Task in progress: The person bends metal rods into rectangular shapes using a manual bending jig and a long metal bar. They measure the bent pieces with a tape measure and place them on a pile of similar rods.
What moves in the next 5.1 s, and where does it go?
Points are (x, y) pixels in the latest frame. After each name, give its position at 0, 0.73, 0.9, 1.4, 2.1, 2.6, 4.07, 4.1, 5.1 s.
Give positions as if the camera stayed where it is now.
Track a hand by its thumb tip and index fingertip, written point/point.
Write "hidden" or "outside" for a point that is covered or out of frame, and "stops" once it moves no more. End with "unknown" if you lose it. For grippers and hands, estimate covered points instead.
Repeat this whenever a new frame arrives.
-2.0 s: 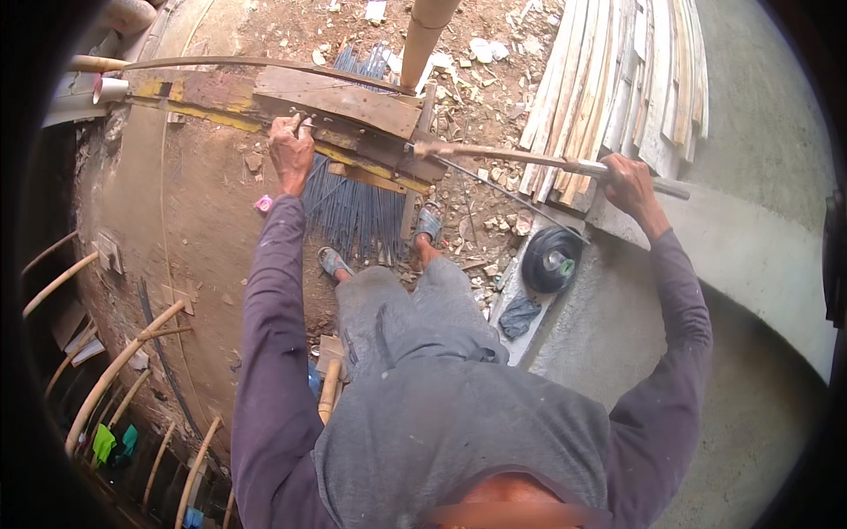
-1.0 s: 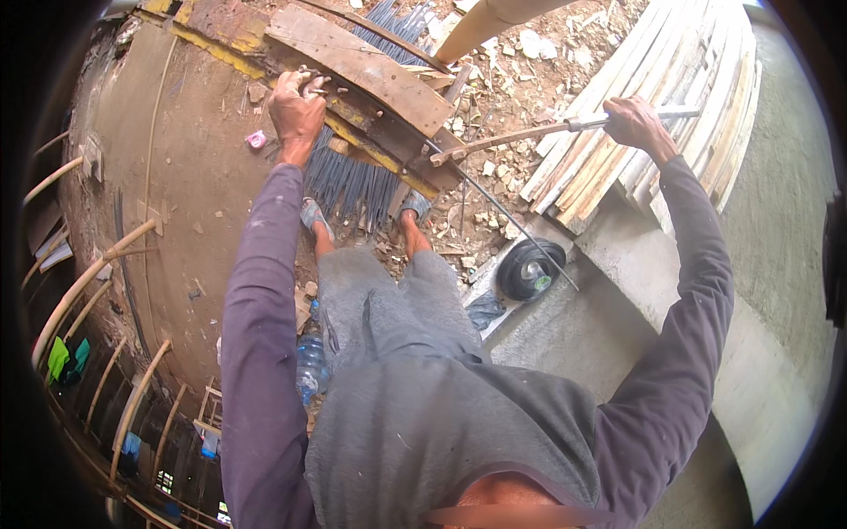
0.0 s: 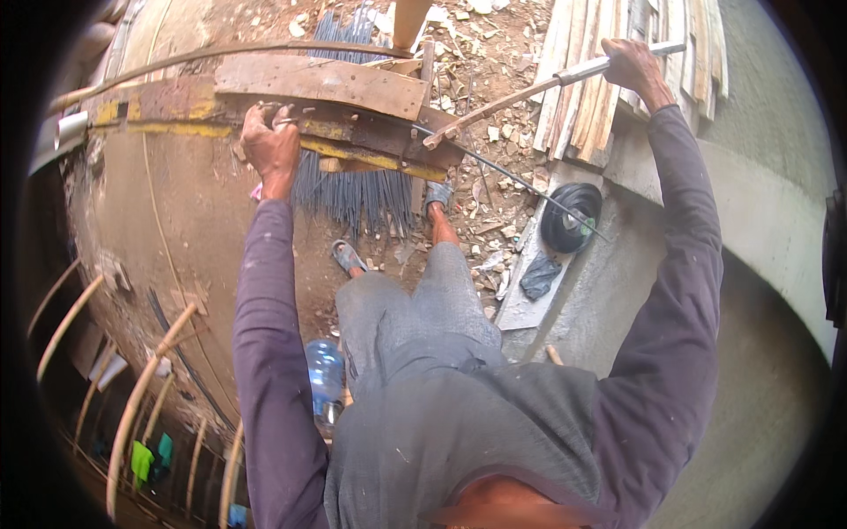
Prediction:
long metal bending bar: (553, 82) (527, 204) (530, 201) (522, 218) (512, 221) (512, 215) (494, 285) (493, 279) (415, 291)
thin bent steel rod: (476, 156) (417, 219) (419, 226) (404, 223) (392, 204) (398, 202) (351, 268) (355, 267) (125, 328)
left hand: (282, 109)/(275, 109) (287, 101)/(283, 95) (290, 132)/(265, 121) (393, 300)/(386, 308) (362, 293)/(363, 306) (367, 285)/(376, 295) (331, 315)/(333, 305) (340, 317)/(343, 308) (214, 336)/(236, 330)
right hand: (613, 57)/(613, 54) (564, 238)/(568, 237) (564, 236)/(569, 235) (550, 256)/(555, 256) (539, 266)/(548, 267) (531, 266)/(546, 275) (470, 336)/(477, 339) (467, 336)/(474, 339) (402, 360)/(409, 341)

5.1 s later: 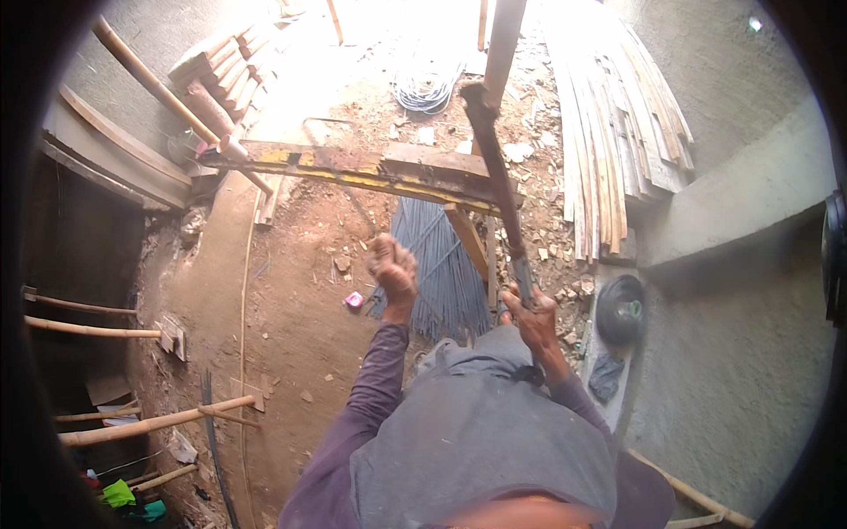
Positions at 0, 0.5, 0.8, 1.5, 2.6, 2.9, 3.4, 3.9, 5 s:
long metal bending bar: (511, 227) (565, 225) (605, 210) (553, 174) (553, 192) (552, 190) (554, 188) (550, 189) (546, 182)
thin bent steel rod: (339, 183) (466, 194) (505, 199) (497, 186) (501, 193) (496, 189) (498, 193) (500, 191) (493, 184)
left hand: (380, 237)/(395, 243) (527, 246)/(529, 247) (414, 180)/(405, 180) (433, 211)/(432, 221) (438, 192)/(431, 200) (441, 187)/(434, 195) (441, 191)/(435, 199) (439, 189)/(434, 203) (429, 186)/(427, 187)
right hand: (506, 297)/(509, 291) (552, 282)/(556, 279) (598, 265)/(598, 268) (578, 207)/(582, 208) (575, 217)/(582, 218) (576, 218)/(579, 217) (579, 219)/(580, 219) (574, 217)/(580, 218) (573, 215)/(576, 213)

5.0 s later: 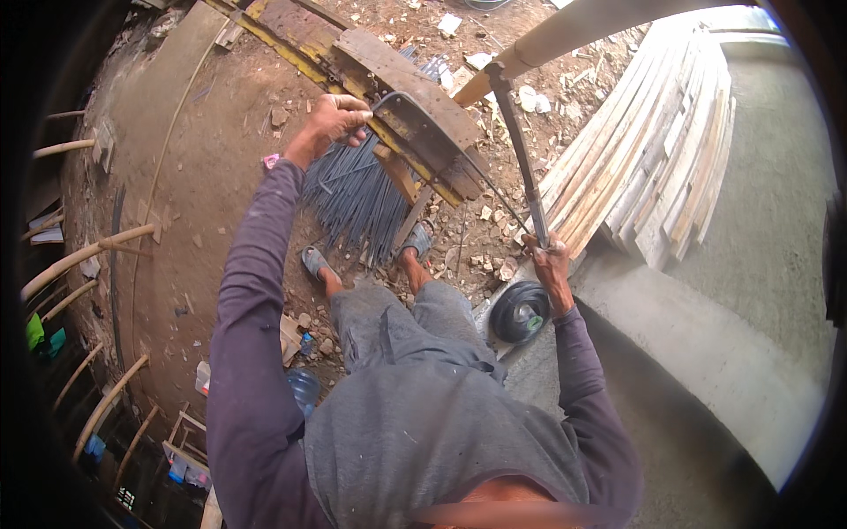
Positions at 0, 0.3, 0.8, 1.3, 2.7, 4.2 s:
long metal bending bar: (528, 183) (524, 188) (556, 194) (574, 190) (567, 143) (543, 239)
thin bent steel rod: (458, 151) (460, 157) (461, 161) (456, 160) (457, 162) (437, 128)
right hand: (527, 242)/(533, 240) (525, 243)/(533, 241) (562, 243)/(573, 248) (616, 187)/(624, 191) (609, 130)/(613, 127) (578, 273)/(585, 271)

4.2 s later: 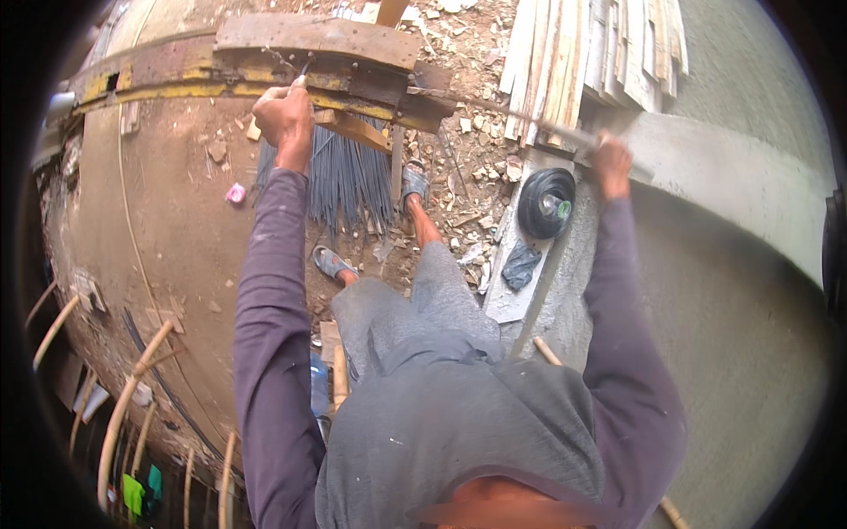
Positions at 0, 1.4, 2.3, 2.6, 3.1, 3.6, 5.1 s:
long metal bending bar: (540, 124) (517, 153) (496, 193) (438, 163) (383, 146) (401, 136) (404, 224)
thin bent steel rod: (371, 63) (365, 66) (367, 58) (355, 56) (357, 57) (359, 63) (236, 263)
left hand: (301, 80)/(297, 95) (303, 79)/(294, 108) (264, 127)/(277, 136) (277, 141)/(290, 139) (278, 139)/(289, 134) (276, 139)/(288, 139) (244, 315)/(249, 313)
right hand: (592, 144)/(598, 139) (571, 195)/(575, 193) (526, 246)/(535, 251) (444, 237)/(446, 231) (378, 229)/(374, 226) (387, 220)/(381, 220) (404, 267)/(425, 267)

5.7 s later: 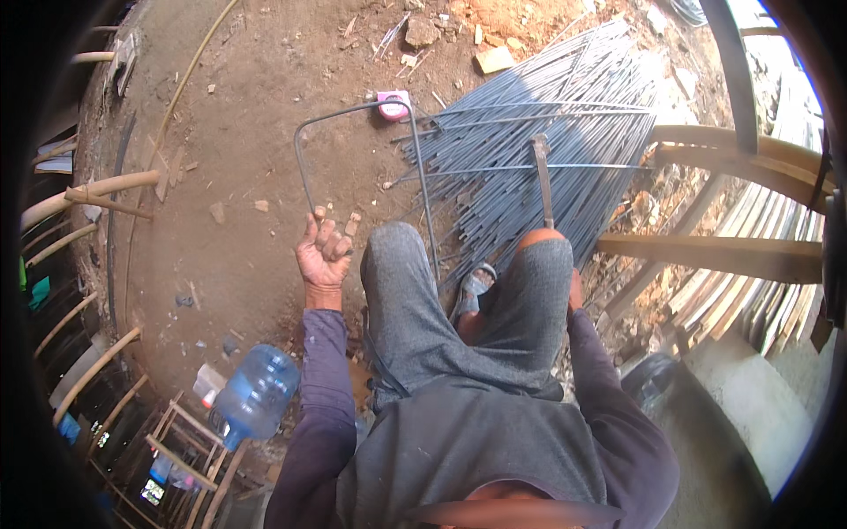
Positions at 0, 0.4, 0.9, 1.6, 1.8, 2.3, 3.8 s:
long metal bending bar: (548, 218) hidden hidden hidden hidden (526, 248) (526, 248)
thin bent steel rod: (353, 108) (231, 138) (254, 147) (225, 148) (200, 155) (298, 198) (301, 189)
pink and green tape measure: (393, 106) (393, 106) (392, 103) (402, 99) (444, 122) (378, 223) (447, 156)
left hand: (304, 217)/(315, 213) (225, 253)/(239, 250) (237, 189)/(245, 178) (211, 197)/(222, 173) (188, 222)/(202, 185) (249, 227)/(283, 226) (228, 217)/(273, 214)
right hand: (557, 267)/(561, 272) (587, 170)/(597, 164) (391, 113)/(388, 84) (411, 75)/(393, 82) (462, 87)/(422, 93) (371, 270)/(361, 191) (444, 183)/(426, 160)

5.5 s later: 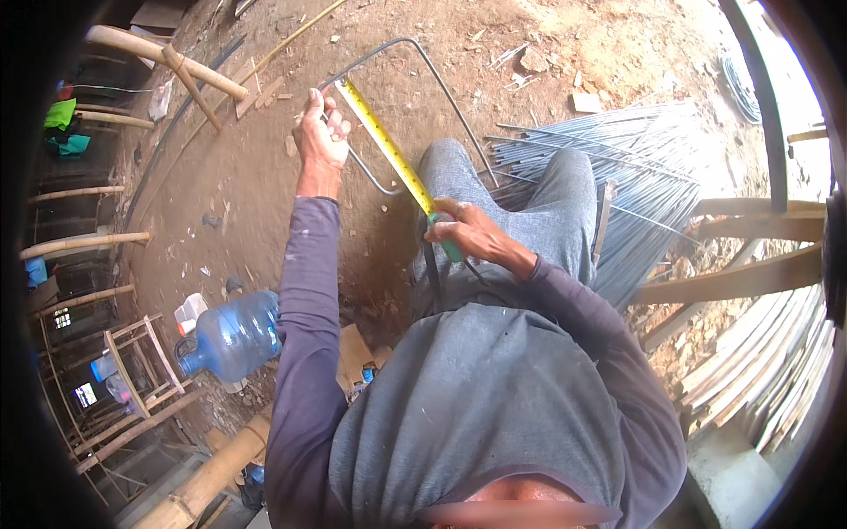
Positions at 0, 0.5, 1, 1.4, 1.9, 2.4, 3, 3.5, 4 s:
pink and green tape measure: (447, 235) (432, 225) (429, 220) (429, 217) (429, 218) (429, 219) (430, 216) (551, 190) (618, 232)
left hand: (310, 90)/(324, 90) (302, 85)/(316, 87) (302, 89)/(313, 97) (304, 88)/(315, 98) (303, 90)/(315, 100) (305, 92)/(316, 102) (304, 93)/(316, 101) (313, 81)/(326, 69) (330, 61)/(340, 58)
right hand: (434, 235)/(428, 209) (416, 227)/(420, 194) (416, 225)/(423, 193) (418, 225)/(427, 193) (419, 224)/(430, 192) (418, 226)/(427, 195) (418, 226)/(426, 195) (544, 178)/(549, 158) (613, 221)/(616, 214)

